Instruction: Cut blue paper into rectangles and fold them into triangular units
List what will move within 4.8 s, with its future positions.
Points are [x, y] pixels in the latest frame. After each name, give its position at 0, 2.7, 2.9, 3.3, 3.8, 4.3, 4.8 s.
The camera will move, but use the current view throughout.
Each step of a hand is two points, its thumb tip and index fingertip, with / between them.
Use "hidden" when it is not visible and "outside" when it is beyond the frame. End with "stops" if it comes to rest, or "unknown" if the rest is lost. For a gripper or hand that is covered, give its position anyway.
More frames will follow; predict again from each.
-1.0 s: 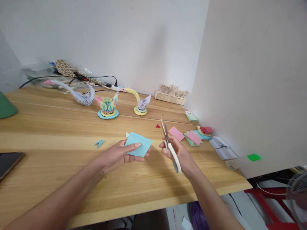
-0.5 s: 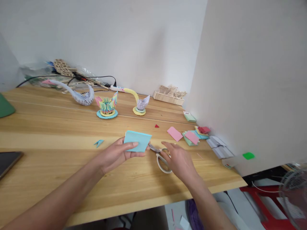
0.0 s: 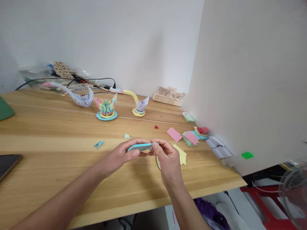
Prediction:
stack of light blue paper: [140, 147] [137, 156] stops
left hand: [141, 149]/[150, 144] [134, 143]/[146, 143] [132, 143]/[145, 143] [136, 144]/[147, 142] stops
right hand: [153, 143]/[151, 142] [146, 146]/[143, 150] [147, 145]/[143, 149] [145, 146]/[142, 148] [147, 148]/[143, 151] [145, 144]/[142, 149] [144, 144]/[140, 143]

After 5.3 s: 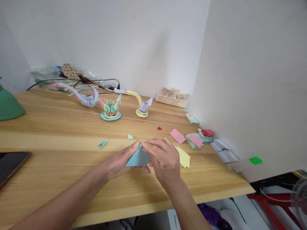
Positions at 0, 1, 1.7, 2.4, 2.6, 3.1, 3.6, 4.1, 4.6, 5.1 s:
stack of light blue paper: [139, 157] [149, 148] [144, 157] [149, 147] [147, 146] [147, 159] [153, 149] [141, 142] [135, 132] [149, 144]
white-handled scissors: [178, 159] [178, 159] [178, 159] [178, 159] [178, 159] [178, 159] [178, 159] [162, 158] [189, 156] [183, 180]
left hand: [139, 143]/[151, 147] [145, 150]/[147, 148] [137, 157]/[138, 159] [147, 151]/[149, 153] [147, 152]/[146, 156] [141, 158]/[146, 136] [147, 152]/[149, 139] [144, 144]/[142, 145] [137, 136]/[139, 135] [153, 146]/[152, 149]
right hand: [149, 149]/[139, 145] [154, 154]/[155, 157] [152, 159]/[148, 156] [157, 148]/[155, 149] [156, 149]/[154, 148] [153, 162]/[152, 151] [158, 151]/[157, 152] [168, 161]/[165, 153] [182, 163]/[180, 144] [167, 183]/[163, 164]

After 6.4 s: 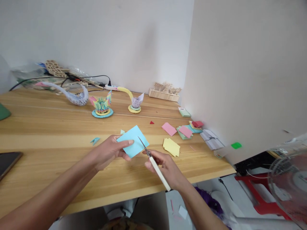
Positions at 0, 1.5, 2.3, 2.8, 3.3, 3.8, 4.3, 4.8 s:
stack of light blue paper: [133, 141] [133, 152] [131, 154] [129, 152] stops
white-handled scissors: [153, 162] [151, 164] [149, 164] [146, 160] [147, 162] [145, 159] [146, 159] [143, 158]
left hand: [135, 143]/[134, 147] [135, 157]/[137, 158] [134, 157]/[134, 160] [133, 156]/[132, 159] [133, 156]/[133, 159] [132, 155]/[132, 158] stops
right hand: [145, 164]/[143, 160] [145, 173]/[146, 161] [143, 173]/[145, 163] [139, 169]/[144, 162] [145, 166]/[145, 165] [139, 166]/[143, 161] [140, 165]/[144, 163] [142, 161]/[143, 161]

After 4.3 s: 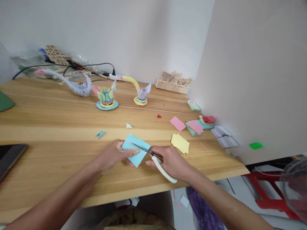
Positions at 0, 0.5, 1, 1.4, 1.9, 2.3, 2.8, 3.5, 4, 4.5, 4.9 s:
left hand: [139, 153]/[137, 156] [138, 152]/[137, 156] [139, 153]/[140, 155] [138, 152]/[138, 155] [140, 153]/[139, 156] [136, 144]/[139, 149] [136, 145]/[140, 148] [138, 144]/[142, 148] [137, 145]/[142, 149] [137, 147]/[139, 152] [135, 145]/[137, 151]
right hand: [148, 164]/[152, 161] [150, 159]/[151, 159] [149, 161]/[149, 157] [151, 159]/[150, 157] [153, 162]/[153, 164] [155, 160]/[155, 161] [152, 158]/[150, 156] [149, 160]/[143, 146] [150, 159]/[151, 157] [150, 159]/[144, 149] [150, 156]/[148, 155]

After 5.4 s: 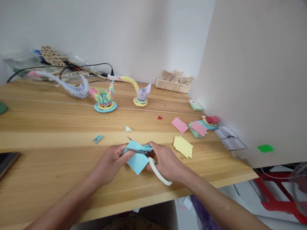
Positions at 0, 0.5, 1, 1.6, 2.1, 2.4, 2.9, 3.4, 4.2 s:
right hand: [149, 162]/[145, 152] [148, 162]/[148, 158] [148, 160]/[146, 154] [148, 161]/[147, 153] [150, 163]/[146, 153] [149, 164]/[150, 160] [151, 163]/[148, 159] [149, 164]/[149, 162] [147, 164]/[145, 157]

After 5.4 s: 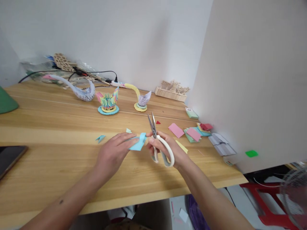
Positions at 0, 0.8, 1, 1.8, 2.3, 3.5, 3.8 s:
stack of light blue paper: [137, 143] [131, 143] [127, 140] [128, 147] [128, 146] [128, 151] [127, 156]
white-handled scissors: [159, 140] [162, 139] [159, 142] [141, 142] [153, 143] [163, 144] [163, 144]
left hand: [132, 145]/[139, 142] [134, 143]/[136, 139] [130, 137]/[131, 135] [135, 146]/[135, 144] [133, 143]/[131, 146] [134, 148]/[136, 138] [127, 152]/[138, 141]
right hand: [148, 140]/[147, 138] [154, 144]/[155, 131] [157, 146]/[157, 140] [141, 147]/[143, 137] [147, 146]/[152, 137] [138, 143]/[139, 140] [138, 147]/[141, 145]

